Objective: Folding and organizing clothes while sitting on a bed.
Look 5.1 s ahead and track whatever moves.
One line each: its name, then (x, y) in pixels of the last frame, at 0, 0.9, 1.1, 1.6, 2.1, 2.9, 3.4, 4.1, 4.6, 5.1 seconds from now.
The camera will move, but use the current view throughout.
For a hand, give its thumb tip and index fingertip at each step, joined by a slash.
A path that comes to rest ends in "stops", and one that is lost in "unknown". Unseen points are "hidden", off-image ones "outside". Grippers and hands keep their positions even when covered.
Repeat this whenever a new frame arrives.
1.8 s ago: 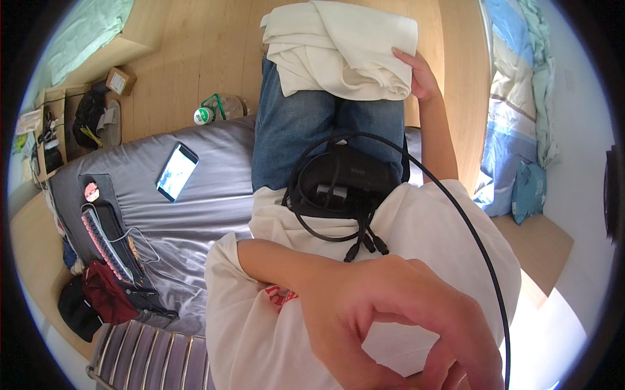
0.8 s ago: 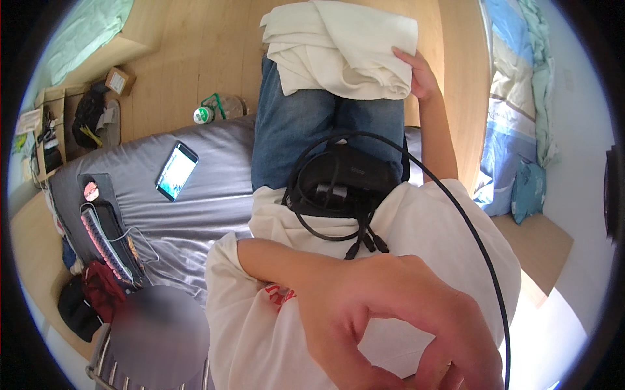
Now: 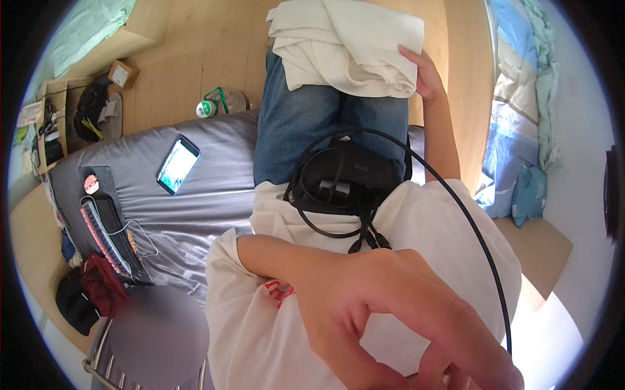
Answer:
left hand: outside (409, 389)/outside (425, 388)/(434, 376) outside outside outside/(431, 379) outside outside/(428, 380) outside outside/(423, 384)

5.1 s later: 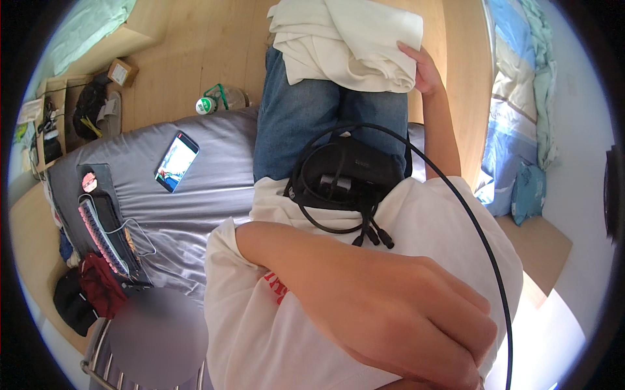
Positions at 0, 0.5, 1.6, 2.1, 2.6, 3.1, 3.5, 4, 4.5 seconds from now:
folded white garment: (347, 43) (347, 43) (346, 45) (346, 45) (346, 46) (346, 46) (346, 47) outside outside
left hand: outside/(440, 375) outside/(458, 385) outside/(453, 384) (451, 380)/(462, 370) (440, 381)/(450, 374) (454, 376)/(460, 366) (445, 384)/(463, 375) (493, 265)/(479, 252) unknown
right hand: (399, 43)/(390, 35) (399, 44)/(389, 36) (399, 45)/(389, 36) (398, 45)/(388, 37) (398, 45)/(388, 37) (398, 46)/(387, 37) (398, 46)/(388, 37) outside outside

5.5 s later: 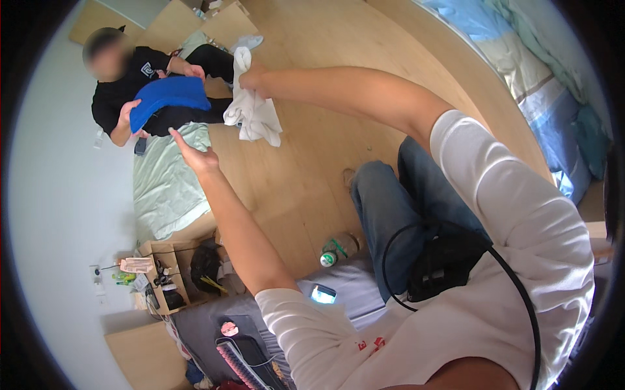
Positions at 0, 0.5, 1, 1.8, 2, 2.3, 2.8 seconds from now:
folded white garment: (250, 104) (240, 100) (163, 78) (163, 78) (163, 78) (163, 78) hidden
blue T-shirt: (170, 97) (196, 156) (328, 206) (411, 176) (411, 177) (413, 179) (359, 76)
left hand: (172, 130)/(183, 137) (186, 159)/(181, 155) (283, 257)/(273, 222) (370, 222)/(360, 220) (370, 215)/(363, 217) (353, 180)/(353, 187) (235, 24)/(218, 42)
right hand: (241, 86)/(244, 72) (228, 88)/(231, 78) (354, 166)/(333, 167) (422, 198)/(417, 179) (423, 199)/(421, 185) (418, 166)/(412, 158) outside

